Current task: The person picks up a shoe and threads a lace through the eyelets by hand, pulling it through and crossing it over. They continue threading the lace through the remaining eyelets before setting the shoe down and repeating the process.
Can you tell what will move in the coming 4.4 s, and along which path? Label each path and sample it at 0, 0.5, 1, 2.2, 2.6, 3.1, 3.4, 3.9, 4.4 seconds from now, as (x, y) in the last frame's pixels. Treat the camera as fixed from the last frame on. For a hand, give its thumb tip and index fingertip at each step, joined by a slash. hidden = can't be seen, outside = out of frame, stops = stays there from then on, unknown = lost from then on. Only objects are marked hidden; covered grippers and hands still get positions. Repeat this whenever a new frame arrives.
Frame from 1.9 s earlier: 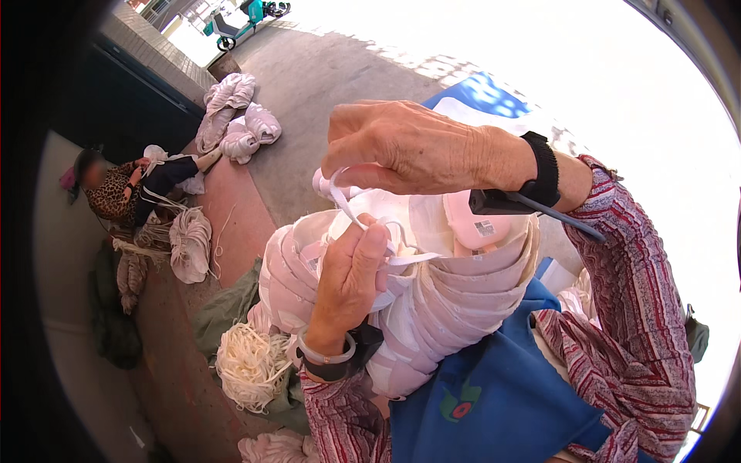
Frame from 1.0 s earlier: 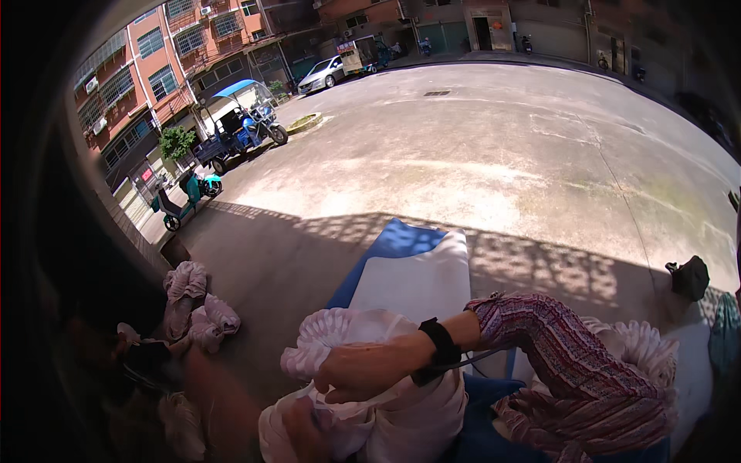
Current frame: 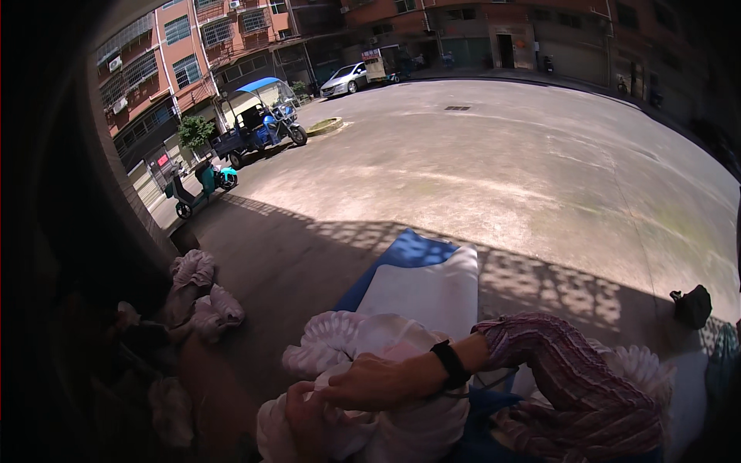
white shoelace: hidden hidden hidden (347, 403) (374, 408) (374, 399) (379, 404) (384, 400) (368, 400)
left hand: (322, 397)/(314, 389) (334, 395)/(326, 393) (347, 399)/(337, 392) (306, 412)/(298, 410) (316, 426)/(301, 417) (335, 425)/(330, 418) (325, 425)/(310, 420) (259, 421)/(253, 418) (262, 445)/(272, 437)
right hand: (346, 408)/(328, 398) (351, 387)/(344, 382) (339, 382)/(346, 396) (371, 385)/(379, 386) (406, 389)/(418, 391) (410, 389)/(424, 389) (413, 392)/(430, 385) (418, 391)/(432, 389) (405, 371)/(396, 365)

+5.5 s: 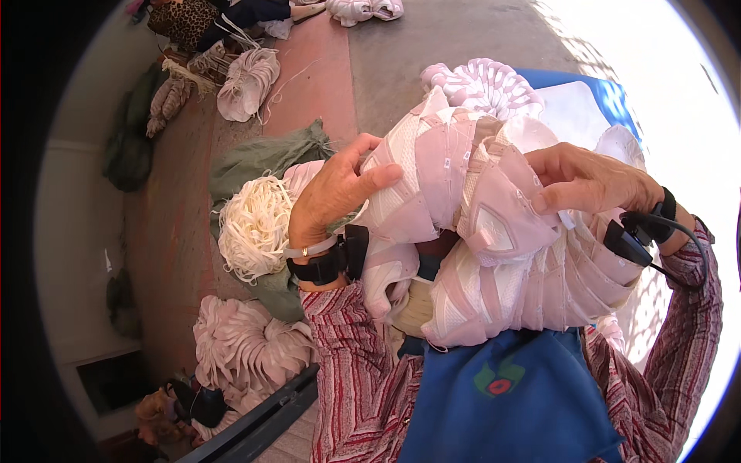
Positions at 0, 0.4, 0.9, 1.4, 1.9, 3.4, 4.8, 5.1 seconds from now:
bundle of nested pink and white shoe uppers: (480, 231) (482, 230) (495, 214) (493, 220) (488, 221) (491, 207) (488, 220) (480, 212)
left hand: (399, 169)/(390, 154) (418, 159)/(378, 162) (422, 184)/(387, 175) (384, 179)/(380, 175) (409, 203)/(398, 180) (398, 266)/(372, 181) (379, 281)/(355, 223) (356, 282)/(350, 234)
right hand: (529, 206)/(510, 204) (516, 248)/(505, 226) (510, 172)/(504, 171) (519, 179)/(522, 183) (481, 187)/(475, 179) (570, 133)/(547, 139) (544, 168)/(525, 147) (563, 141)/(546, 134)

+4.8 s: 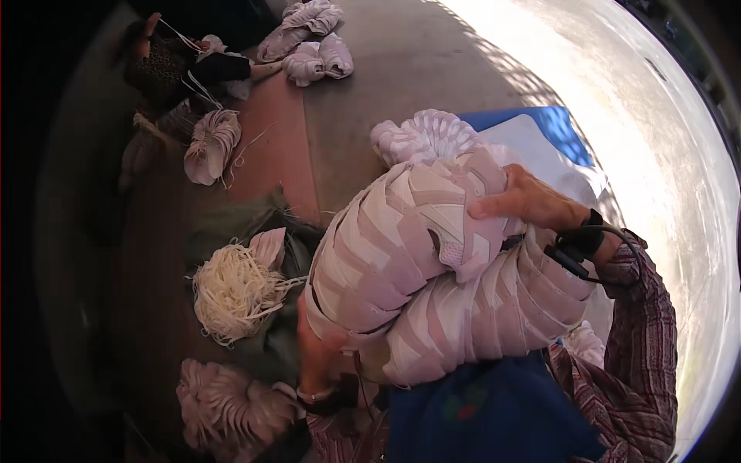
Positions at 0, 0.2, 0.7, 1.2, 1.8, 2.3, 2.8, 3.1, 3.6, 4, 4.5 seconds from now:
bundle of nested pink and white shoe uppers: (440, 266) (430, 260) (433, 258) (442, 260) (454, 258) (464, 251) (452, 240) (453, 247) (430, 263) (428, 272) (438, 240)
left hand: (341, 334)/(315, 284) (321, 337)/(313, 294) (336, 328)/(299, 274) (389, 295)/(386, 218) (411, 280)/(435, 222) (410, 292)/(407, 253) (413, 277)/(400, 238) (422, 283)/(424, 242) (361, 257)/(327, 218) (333, 372)/(334, 342) (350, 314)/(307, 241)
right hand: (474, 212)/(460, 194) (493, 183)/(480, 178) (486, 181)/(482, 179) (479, 210)/(473, 191) (484, 208)/(475, 193) (508, 182)/(493, 173) (536, 170)/(525, 159) (476, 192)/(478, 180) (454, 234)/(453, 211) (456, 229)/(457, 211) (495, 182)/(483, 163)

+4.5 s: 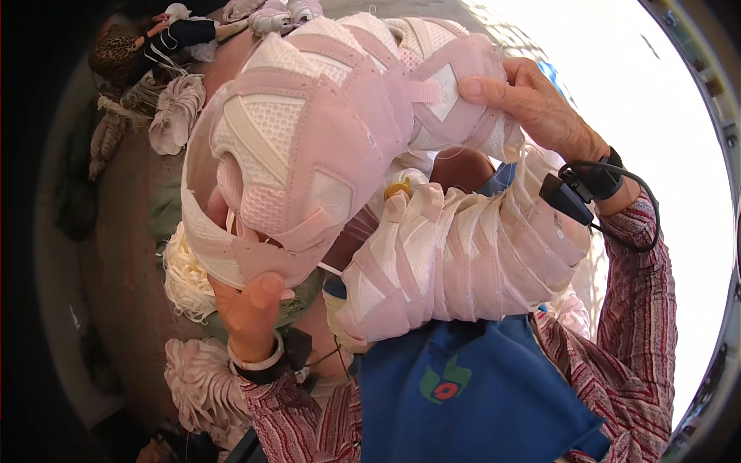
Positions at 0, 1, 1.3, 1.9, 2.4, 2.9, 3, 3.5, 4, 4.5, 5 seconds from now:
bundle of nested pink and white shoe uppers: (388, 168) (296, 115) (303, 120) (300, 167) (365, 168) (413, 158) (419, 157) (419, 159) (406, 176) (419, 160) (408, 158)
pink and white shoe upper: (261, 197) (175, 204) (214, 213) (203, 216) (239, 141) (363, 232) (373, 227) (370, 237) (254, 219) (292, 204) (302, 206)
left hand: (267, 272)/(232, 185) (205, 334)/(154, 234) (216, 366)/(184, 235) (215, 298)/(179, 228) (258, 223)/(236, 181) (380, 316)/(356, 244) (383, 309)/(366, 239) (389, 336)/(339, 263) (250, 316)/(241, 264) (295, 314)/(284, 261) (322, 330)/(287, 262)
right hand: (465, 90)/(451, 81) (414, 102)/(370, 103) (436, 82)/(387, 86) (411, 143)/(365, 149) (443, 158)/(409, 168) (457, 150)/(423, 159) (459, 150)/(423, 158) (456, 151)/(423, 160) (450, 164)/(431, 169) (498, 180)/(506, 125) (424, 121)/(414, 91)

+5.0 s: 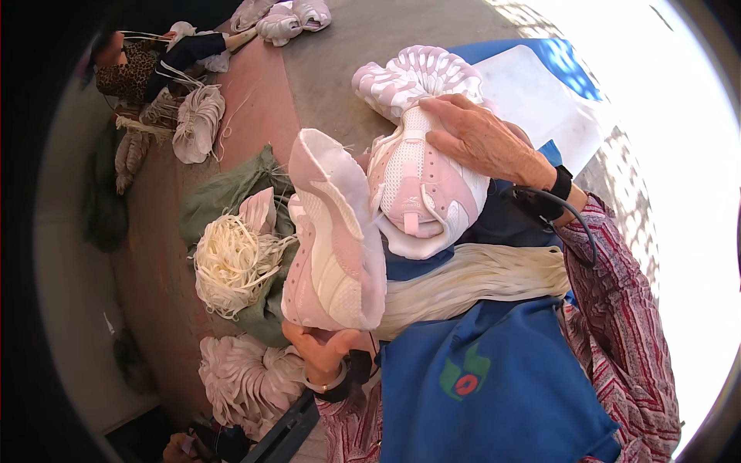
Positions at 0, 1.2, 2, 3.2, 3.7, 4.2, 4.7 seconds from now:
bundle of nested pink and white shoe uppers: (426, 174) (458, 158) (424, 164) (429, 159) (414, 166) (398, 162) (413, 161)
pink and white shoe upper: (333, 237) (455, 193) (428, 203) (441, 192) (422, 195) (405, 190) (420, 191)
left hand: (357, 334)/(325, 277) (483, 263)/(479, 233) (366, 253)/(355, 231) (400, 230)/(389, 195) (381, 200)/(378, 186) (378, 203)/(372, 191) (393, 214)/(383, 194)
right hand: (438, 138)/(426, 106) (460, 136)/(436, 109) (462, 175)/(461, 111) (475, 232)/(462, 185) (467, 200)/(446, 175) (432, 231)/(400, 197) (453, 227)/(429, 177)

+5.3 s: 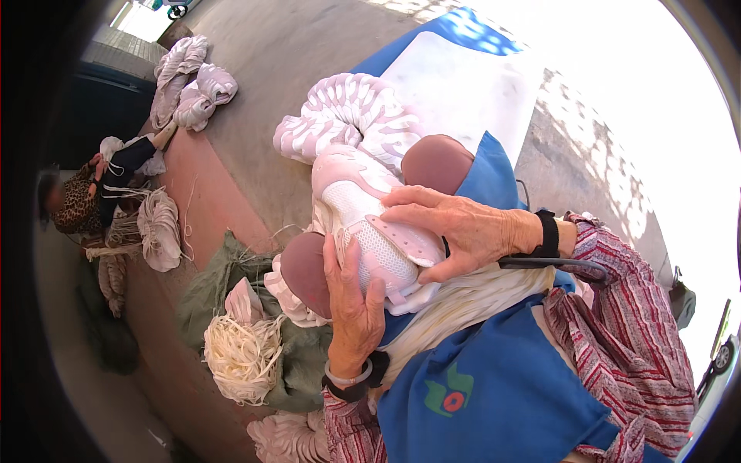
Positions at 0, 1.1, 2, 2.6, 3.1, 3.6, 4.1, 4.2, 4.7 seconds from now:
bundle of nested pink and white shoe uppers: (359, 203) (372, 170) (373, 198) (379, 175) (360, 189) (356, 198) (351, 203) (349, 208) (355, 200)
pink and white shoe upper: (373, 231) (375, 229) (381, 265) (387, 230) (378, 230) (381, 233) (383, 233) (379, 238) (390, 232)
left hand: (379, 278)/(354, 240) (366, 286)/(339, 260) (364, 305)/(341, 281) (380, 262)/(355, 238) (409, 291)/(365, 241) (401, 284)/(373, 235) (402, 269)/(387, 228) (402, 272)/(385, 232) (419, 274)/(406, 230)
right hand: (427, 269)/(387, 215) (429, 286)/(411, 249) (431, 298)/(408, 268) (419, 289)/(400, 234) (435, 250)/(406, 212) (432, 253)/(409, 205) (441, 236)/(430, 221) (441, 236)/(426, 223) (446, 228)/(430, 212)

